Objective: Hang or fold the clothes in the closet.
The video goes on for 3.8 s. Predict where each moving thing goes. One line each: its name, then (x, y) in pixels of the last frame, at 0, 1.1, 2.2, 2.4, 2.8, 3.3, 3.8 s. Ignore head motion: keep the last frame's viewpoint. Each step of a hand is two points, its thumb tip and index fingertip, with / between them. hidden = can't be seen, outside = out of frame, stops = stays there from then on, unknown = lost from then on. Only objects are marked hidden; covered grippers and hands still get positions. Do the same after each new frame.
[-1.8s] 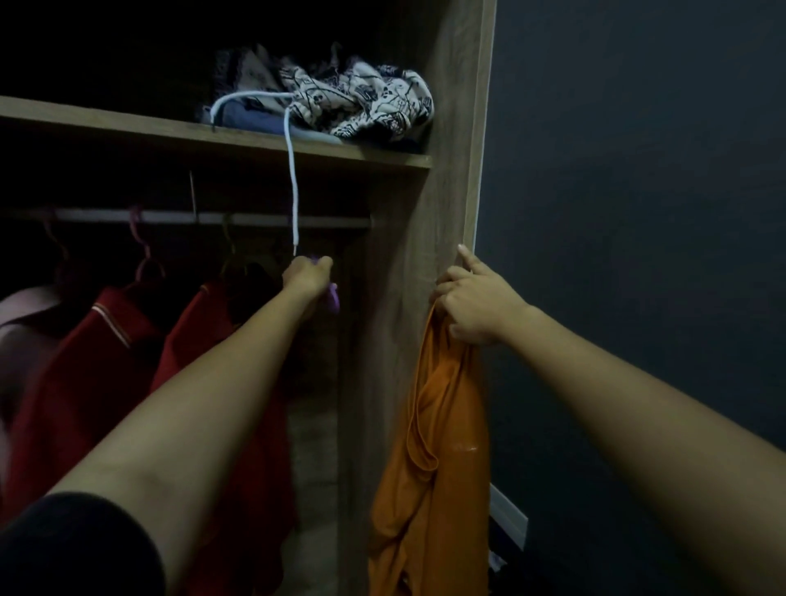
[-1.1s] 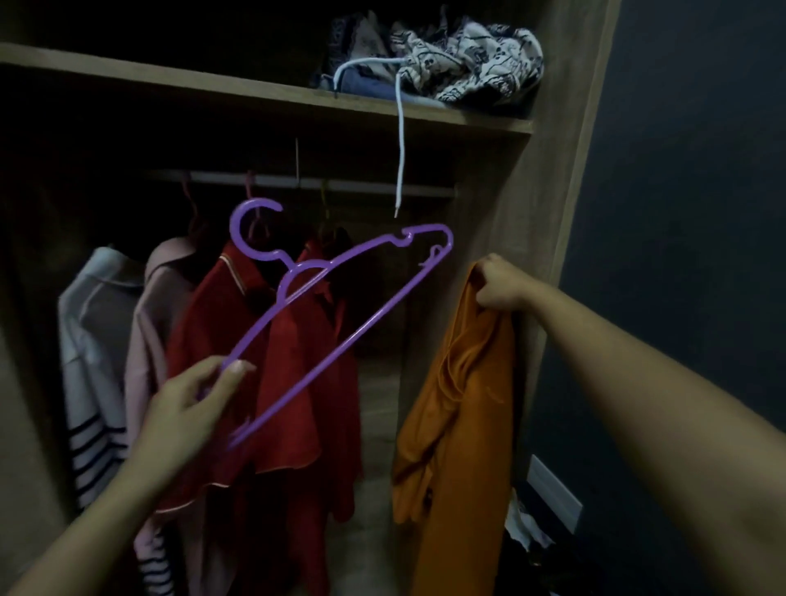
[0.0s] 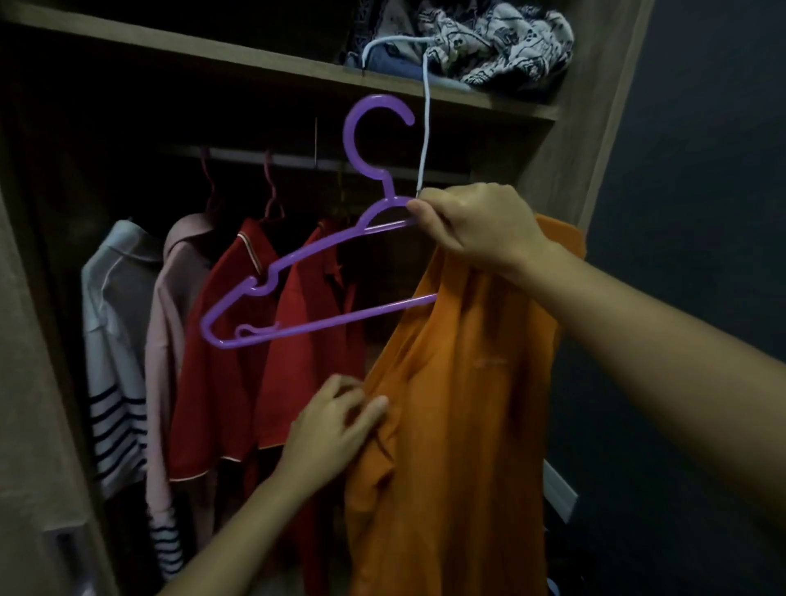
purple plastic hanger: (383, 252) (401, 285) (398, 202) (401, 202) hidden hidden hidden
orange T-shirt: (461, 424) (363, 460) (379, 302) (378, 306) (400, 267) stops
elephant-print drawstring shorts: (479, 47) (479, 47) (479, 47) (479, 47) (479, 47) (454, 32) (570, 82)
left hand: (390, 404)/(374, 405) (337, 301)/(327, 265) (320, 263)/(322, 235) (327, 245)/(317, 233) (412, 13)/outside (429, 82)/(405, 10) outside
right hand: (414, 203)/(426, 214) (442, 279)/(440, 282) (390, 214)/(386, 208) (401, 207)/(401, 212) (449, 19)/outside (450, 76)/(463, 47) outside

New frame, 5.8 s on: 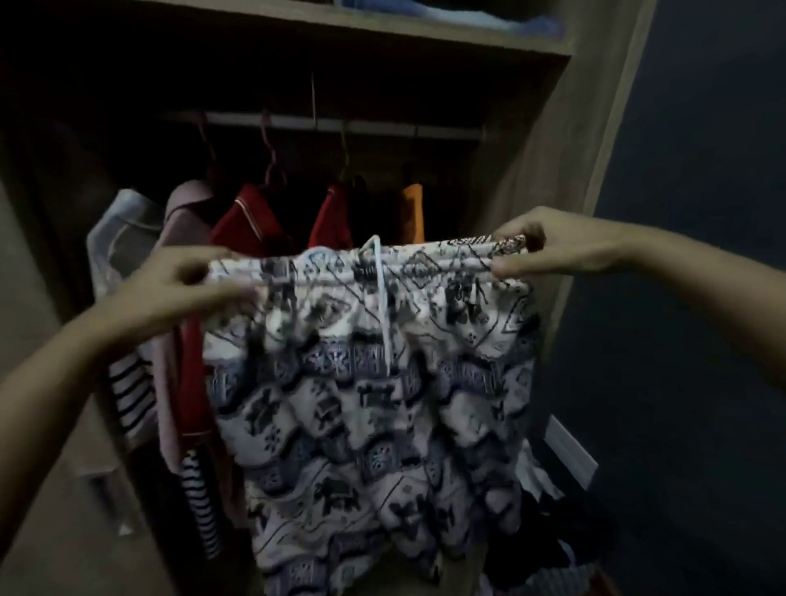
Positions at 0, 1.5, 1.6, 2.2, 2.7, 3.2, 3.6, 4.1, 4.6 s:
elephant-print drawstring shorts: (375, 406) (342, 418) (338, 408) (328, 413) (348, 423) (386, 340) (401, 323) (386, 348) (374, 396)
left hand: (252, 305)/(258, 294) (280, 296)/(287, 299) (310, 294)/(320, 292) (318, 283)/(339, 257) (342, 313)/(311, 280) (337, 357)/(323, 357) (329, 435)/(302, 402) (253, 491)/(253, 488) (237, 522)/(269, 506)
right hand: (485, 269)/(495, 285) (389, 293)/(388, 289) (359, 289)/(360, 282) (324, 298)/(336, 263) (326, 259)/(345, 231) (338, 187)/(371, 149) (370, 148)/(403, 106) (391, 161)/(429, 135) (398, 202)/(445, 200)

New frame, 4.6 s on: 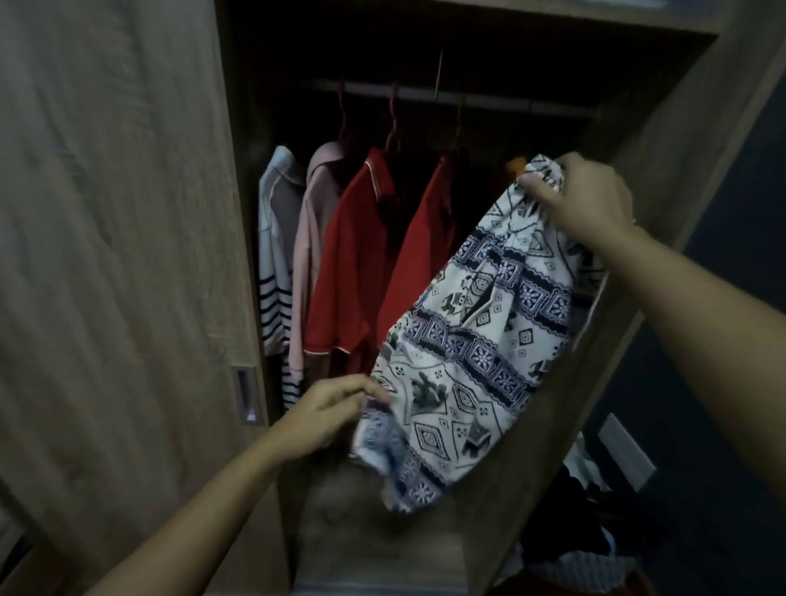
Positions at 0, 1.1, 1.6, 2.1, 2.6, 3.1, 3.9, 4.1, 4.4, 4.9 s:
elephant-print drawstring shorts: (473, 338) (407, 388) (461, 356) (408, 366) (399, 335) (393, 330) (395, 399) (407, 381) (421, 401) (415, 407)
left hand: (372, 405)/(393, 400) (407, 269)/(393, 285) (404, 367)/(378, 369) (346, 299)/(330, 300) (349, 279)/(338, 219) (325, 246)/(340, 242) (351, 332)/(353, 323) (372, 379)/(363, 318) (367, 430)/(362, 347) (366, 354)/(356, 341)
right hand: (521, 172)/(559, 175) (421, 265)/(409, 288) (451, 266)/(450, 255) (481, 312)/(479, 293) (492, 275)/(497, 261) (485, 274)/(476, 261) (467, 346)/(454, 350) (464, 351)/(485, 324) (472, 337)/(460, 308) (453, 356)/(445, 362)

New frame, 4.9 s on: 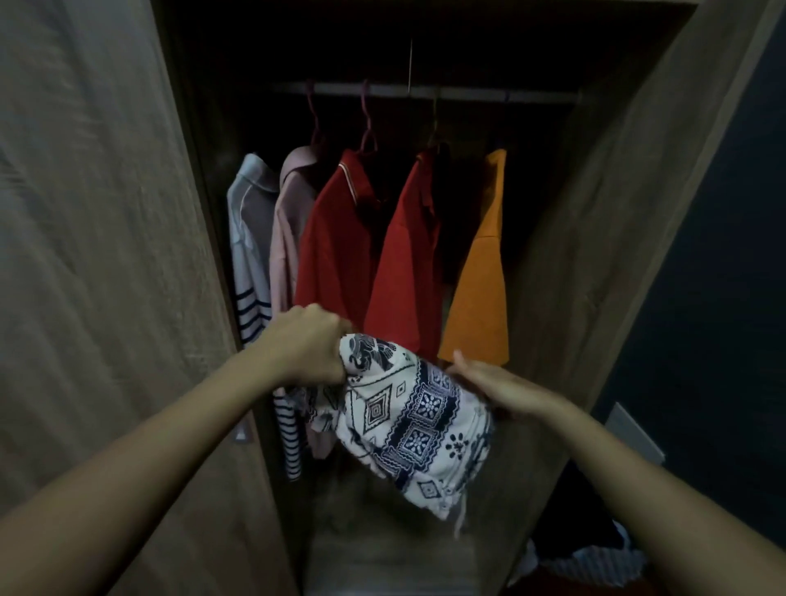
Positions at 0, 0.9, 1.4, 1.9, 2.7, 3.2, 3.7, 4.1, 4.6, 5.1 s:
elephant-print drawstring shorts: (405, 418) (395, 271) (461, 68) outside outside outside outside outside hidden hidden
wooden sliding closet door: (108, 289) (108, 289) (108, 289) (108, 289) (108, 289) (108, 289) (108, 289) (108, 289) (108, 289) (47, 278)
left hand: (347, 368)/(337, 353) (336, 273)/(335, 238) unknown
right hand: (440, 363)/(435, 368) (461, 288)/(456, 243) unknown

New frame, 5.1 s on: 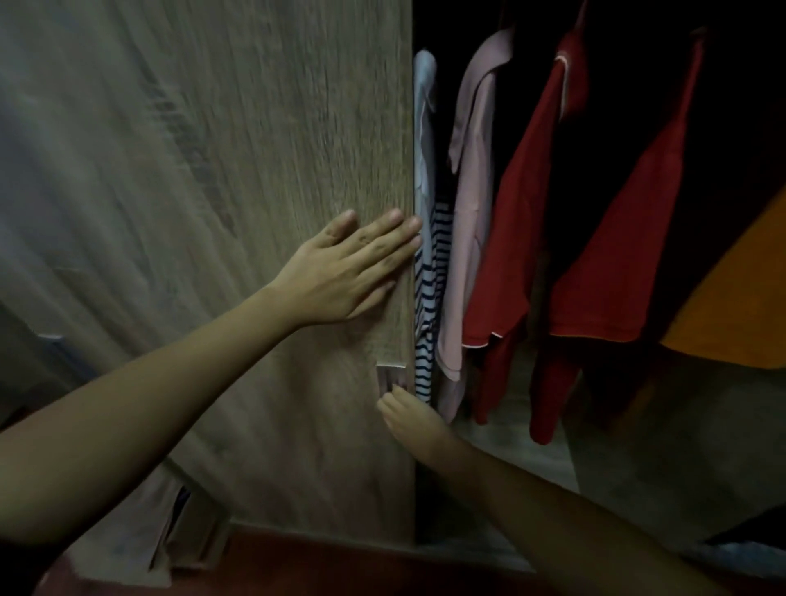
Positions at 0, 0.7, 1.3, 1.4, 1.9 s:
wooden sliding closet door: (233, 258) (421, 236) (627, 265) (660, 275) (732, 266)
left hand: (390, 272)/(417, 228) (606, 288)/(655, 236) outside outside outside
right hand: (407, 427)/(419, 446) (548, 453)/(529, 426) (741, 476)/(702, 438) (766, 477)/(725, 439) outside/(784, 443)

